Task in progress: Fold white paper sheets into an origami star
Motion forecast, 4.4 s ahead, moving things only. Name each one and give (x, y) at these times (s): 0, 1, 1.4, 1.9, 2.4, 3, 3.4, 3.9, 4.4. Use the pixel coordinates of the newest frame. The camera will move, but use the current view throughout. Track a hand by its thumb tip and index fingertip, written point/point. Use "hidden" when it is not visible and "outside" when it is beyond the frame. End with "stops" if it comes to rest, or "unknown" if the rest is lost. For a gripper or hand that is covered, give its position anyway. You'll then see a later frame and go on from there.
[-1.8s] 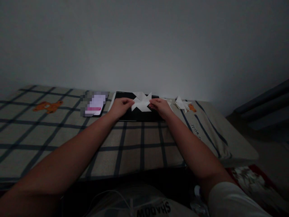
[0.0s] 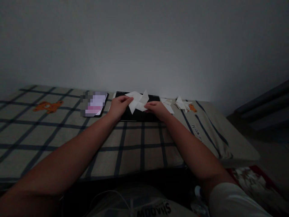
white origami pinwheel star: (138, 101) (142, 96) (141, 96) (151, 105) (159, 108) (179, 105) (179, 104) (177, 107) (179, 103)
left hand: (133, 98)/(132, 101) (137, 102)/(136, 102) (138, 103)/(137, 104) (144, 105)/(144, 104) (152, 106)/(152, 105) (171, 108)/(174, 106) (173, 117)/(177, 114) (178, 104)/(173, 107) (176, 105)/(175, 106)
right hand: (144, 107)/(144, 107) (147, 100)/(148, 103) (146, 101)/(149, 102) (157, 102)/(158, 101) (168, 113)/(167, 109) (175, 110)/(170, 110) (178, 110)/(174, 112) (180, 116)/(176, 107) (179, 109)/(178, 111)

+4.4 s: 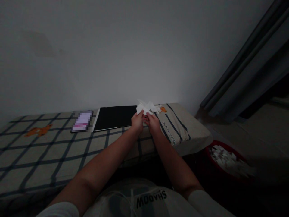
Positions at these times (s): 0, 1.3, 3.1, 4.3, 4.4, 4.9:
white origami pinwheel star: (146, 108) (152, 109) hidden (157, 109) stops
left hand: (144, 110)/(144, 111) (150, 113)/(149, 111) (158, 118)/(155, 112) (114, 131)/(115, 122) (114, 131)/(115, 123) (111, 129)/(114, 121)
right hand: (147, 113)/(147, 114) (152, 112)/(154, 113) unknown

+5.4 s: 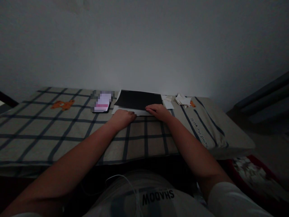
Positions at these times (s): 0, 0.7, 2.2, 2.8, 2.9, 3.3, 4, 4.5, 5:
white paper sheet: (137, 113) hidden (143, 100) (140, 100) (140, 100) (143, 100) stops
left hand: (133, 117)/(135, 118) (137, 116)/(135, 115) (139, 107)/(142, 103) (139, 106)/(138, 108) (139, 105)/(138, 107) (139, 103)/(142, 100) (145, 109)/(145, 104) (142, 108)/(142, 105) (145, 107)/(143, 107)
right hand: (147, 110)/(144, 110) (145, 114)/(143, 111) (149, 109)/(149, 110) (151, 109)/(151, 110) (151, 109)/(151, 109) (151, 106)/(152, 109) (151, 107)/(149, 109) (150, 112)/(147, 113) (151, 107)/(149, 102)

